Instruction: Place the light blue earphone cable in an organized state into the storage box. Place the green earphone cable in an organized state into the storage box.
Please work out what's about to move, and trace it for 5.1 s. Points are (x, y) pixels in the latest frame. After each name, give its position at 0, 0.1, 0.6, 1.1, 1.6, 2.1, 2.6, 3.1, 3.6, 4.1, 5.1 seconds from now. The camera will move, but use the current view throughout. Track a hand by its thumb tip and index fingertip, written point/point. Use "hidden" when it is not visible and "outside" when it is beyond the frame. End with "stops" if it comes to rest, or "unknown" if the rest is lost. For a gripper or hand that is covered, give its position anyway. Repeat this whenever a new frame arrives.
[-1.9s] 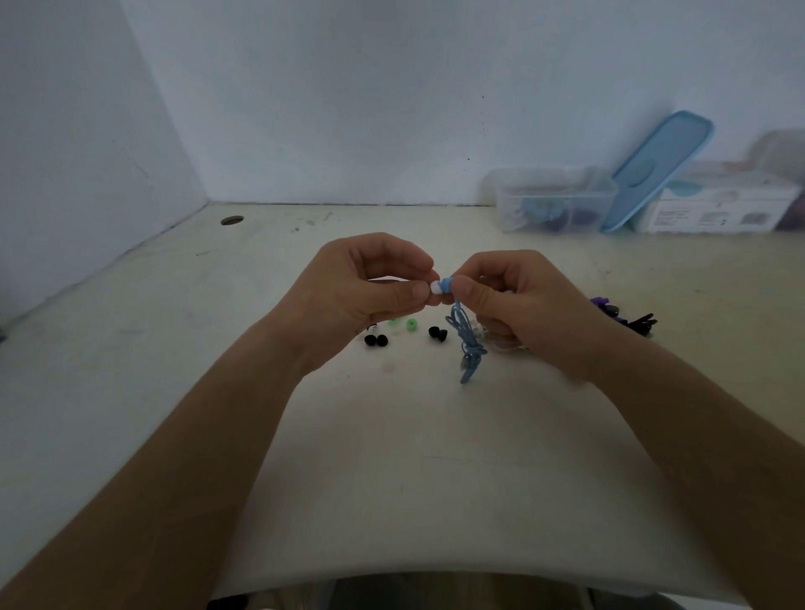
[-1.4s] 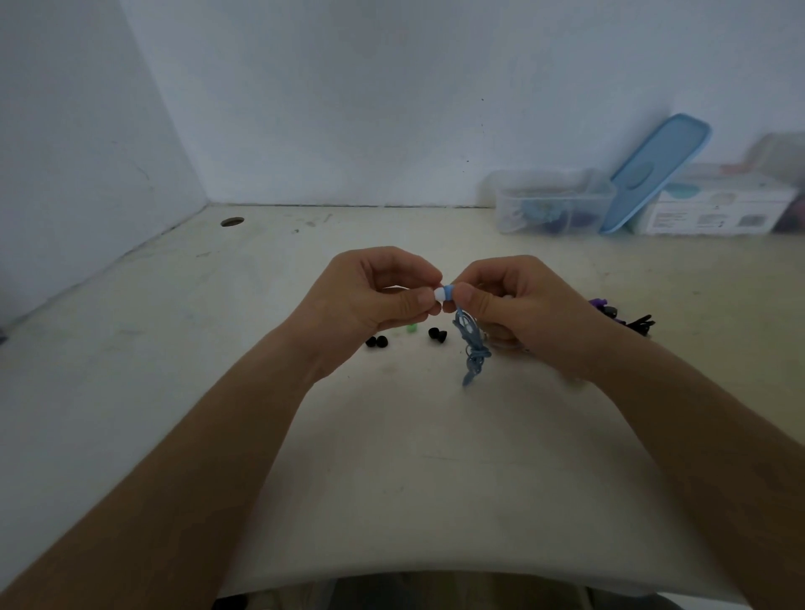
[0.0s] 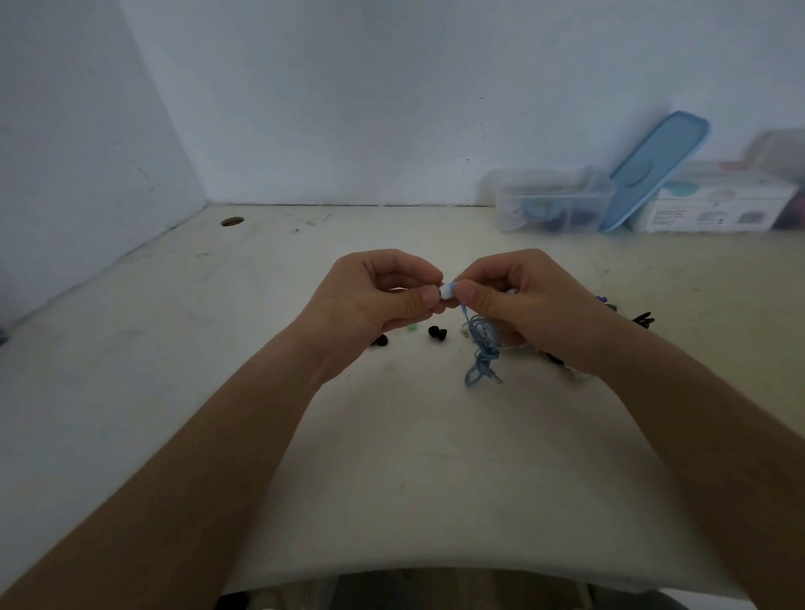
light blue earphones: (483, 342) (484, 343) (484, 343) (482, 344) (475, 312) (477, 277) (544, 160) (551, 142) (555, 185) stops
green earphones: hidden hidden hidden hidden hidden hidden (532, 292) (532, 292) (532, 292) (532, 292) (523, 208)
white ear tip: (445, 292) (443, 293) (445, 290) (450, 291) (484, 246) hidden hidden hidden hidden hidden hidden
left hand: (440, 297)/(440, 280) (441, 298)/(439, 282) (442, 293)/(441, 279) (441, 291)/(458, 279) (486, 363)/(480, 307) (475, 308)/(478, 289) (537, 187)/(530, 170) (539, 163)/(535, 151) (517, 167)/(529, 159) (494, 238)/(509, 239) (509, 261)/(505, 243)
right hand: (454, 285)/(449, 304) (455, 286)/(450, 304) (454, 284)/(450, 307) (458, 289)/(459, 315) (487, 253)/(490, 265) (509, 249)/(508, 250) (571, 157)/(573, 157) (571, 140)/(565, 141) (592, 135)/(577, 146) (562, 277)/(524, 278) (531, 209)/(517, 197)

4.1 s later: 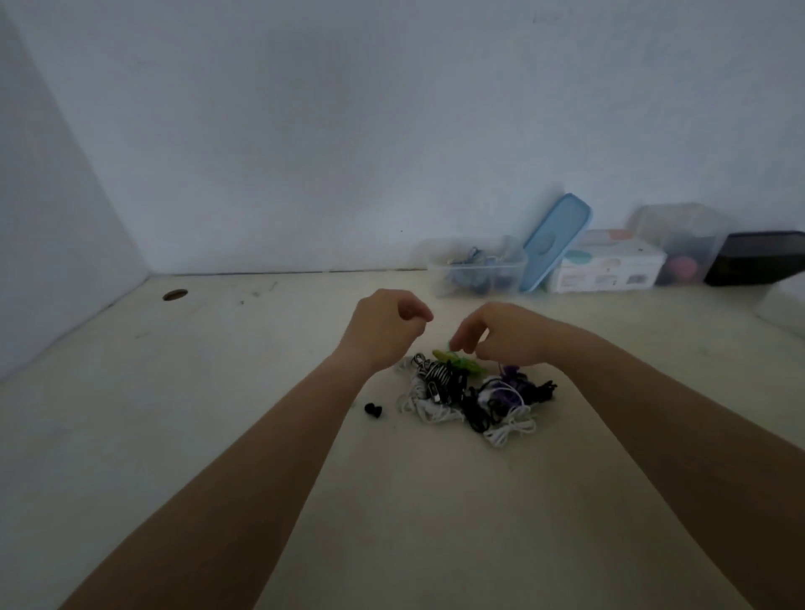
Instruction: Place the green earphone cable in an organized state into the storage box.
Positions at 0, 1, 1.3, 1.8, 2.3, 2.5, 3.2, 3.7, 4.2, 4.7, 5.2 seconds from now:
green earphones: (459, 362) (441, 293) (454, 295) (476, 268) (480, 215) (479, 191) (494, 157) (491, 175) (479, 353) (458, 486) (451, 485)
tangled pile of earphones: (478, 397) (478, 397) (478, 397) (480, 394) (482, 386) (488, 380) (490, 388) (490, 388) (490, 388) hidden hidden
left hand: (420, 317)/(433, 317) (431, 342)/(429, 323) (476, 333)/(457, 320) (469, 346)/(461, 337) (448, 343)/(448, 338) (448, 347)/(454, 343) (445, 317)/(459, 314) (458, 343)/(479, 332) (374, 342)/(374, 356) (376, 363)/(396, 367) (373, 353)/(379, 356)
right hand: (481, 349)/(451, 350) (447, 295)/(436, 283) (459, 304)/(444, 290) (478, 275)/(479, 265) (479, 220)/(479, 209) (479, 197)/(475, 183) (494, 163)/(485, 156) (494, 178)/(479, 170) (436, 321)/(443, 321) (433, 379)/(433, 389) (386, 354)/(381, 353)

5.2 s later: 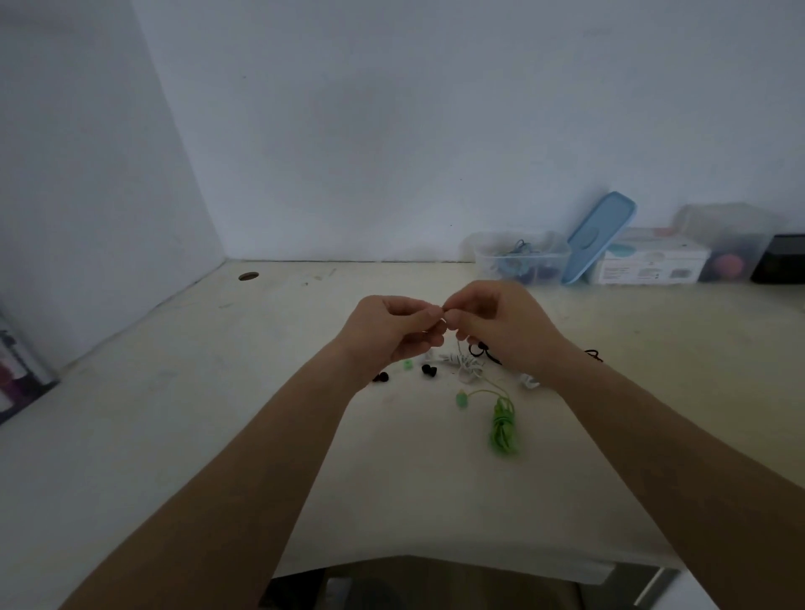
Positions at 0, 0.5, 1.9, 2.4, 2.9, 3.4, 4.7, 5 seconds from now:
green ear tip: (407, 365) hidden (430, 322) (436, 327) (441, 338) (439, 337) (444, 336) (449, 336)
left hand: (437, 311)/(442, 316) (416, 353)/(414, 353) (422, 324)/(430, 314) (425, 331)/(435, 320) (437, 345)/(442, 331) (437, 342)/(441, 330) (437, 338)/(439, 327) (441, 341)/(450, 321)
right hand: (448, 313)/(444, 312) (450, 303)/(443, 313) (449, 328)/(444, 326) (451, 326)/(447, 324) (454, 334)/(445, 331) (450, 333)/(447, 332) (453, 334)/(447, 331) (454, 333)/(460, 335)

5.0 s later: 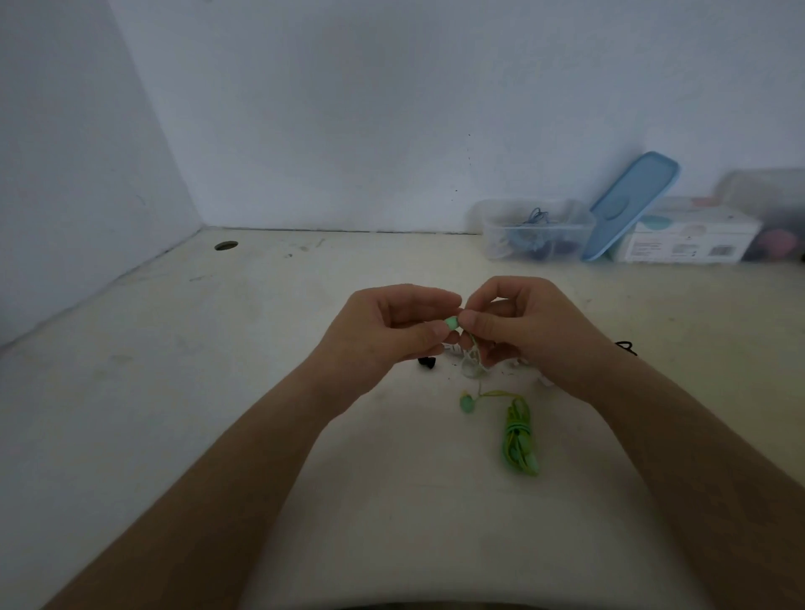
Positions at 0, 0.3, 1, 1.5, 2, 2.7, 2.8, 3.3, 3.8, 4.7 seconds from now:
green earphones: (519, 435) (518, 436) (494, 421) (486, 407) stops
green ear tip: (452, 322) (441, 315) (433, 379) (413, 386) stops
green ear tip: hidden hidden hidden hidden hidden (382, 349) (383, 349) (405, 338) (431, 324) (435, 323)
left hand: (441, 329)/(454, 304) (434, 319)/(440, 307) (436, 394)/(444, 369) (380, 334)/(378, 334) (388, 344)/(380, 343) (375, 335)/(378, 337) (384, 337)/(380, 337) (383, 333)/(389, 322) (429, 334)/(428, 321) (425, 330)/(431, 316)
right hand: (458, 320)/(466, 321) (449, 355)/(448, 358) (458, 323)/(455, 329) (453, 313)/(448, 319) (451, 316)/(447, 320) (450, 318)/(447, 322) (451, 318)/(448, 322) (445, 328)/(442, 324) (446, 326)/(444, 320) (450, 322)/(446, 318)

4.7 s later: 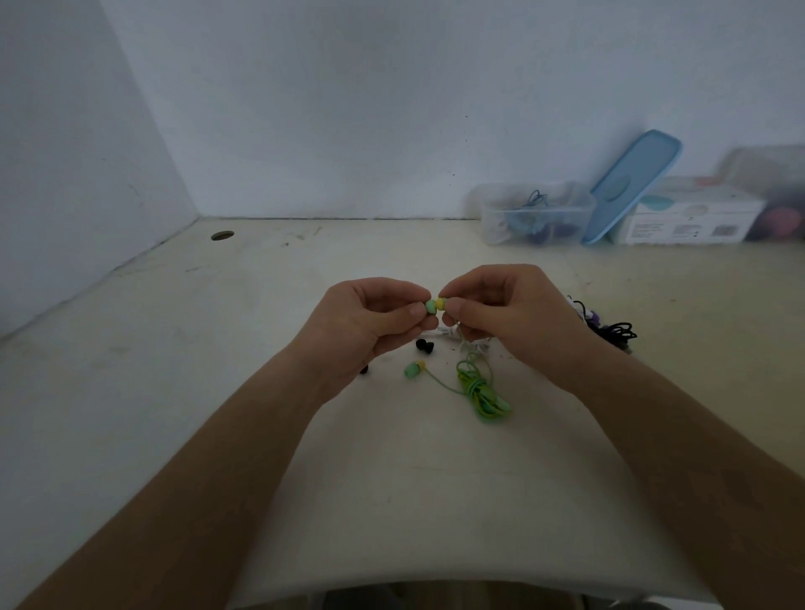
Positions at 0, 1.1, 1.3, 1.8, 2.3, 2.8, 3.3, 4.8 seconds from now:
green earphones: (483, 390) (482, 391) (485, 391) (482, 392) (478, 394) (485, 391) (472, 378) (551, 158)
green ear tip: (431, 307) (435, 312) (437, 316) (440, 311) (442, 308) (432, 326) hidden hidden
left hand: (421, 314)/(428, 300) (428, 320)/(437, 304) (431, 323)/(439, 307) (432, 321)/(438, 304) (439, 317)/(445, 292) (432, 331)/(437, 317) (415, 370)/(431, 352) (514, 181)/(522, 164)
right hand: (447, 306)/(442, 301) (449, 314)/(441, 303) (449, 317)/(443, 304) (451, 312)/(442, 303) (456, 307)/(456, 300) (452, 320)/(471, 326) (462, 397)/(465, 363) (553, 153)/(551, 145)

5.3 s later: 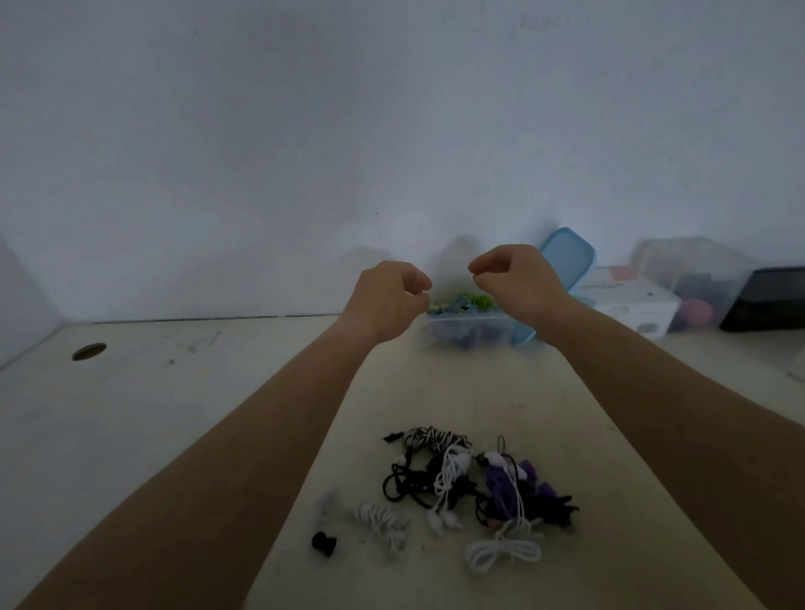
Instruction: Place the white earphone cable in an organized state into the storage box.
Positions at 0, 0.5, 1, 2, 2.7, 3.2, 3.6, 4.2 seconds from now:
white earphones: (448, 482) (448, 482) (456, 435) (404, 563) (433, 514) (371, 505) (359, 512) (372, 531)
left hand: (423, 296)/(427, 284) (461, 436)/(449, 430) (435, 439)/(429, 429) (377, 571)/(360, 526) (234, 471)/(251, 460) (264, 551)/(277, 534) (267, 560)/(284, 559) (285, 519)/(271, 504)
right hand: (481, 277)/(469, 266) (474, 434)/(480, 429) (443, 444)/(433, 419) (381, 531)/(372, 512) (380, 474)/(348, 471) (315, 481)/(300, 475) (297, 483)/(281, 474) (316, 488)/(309, 478)

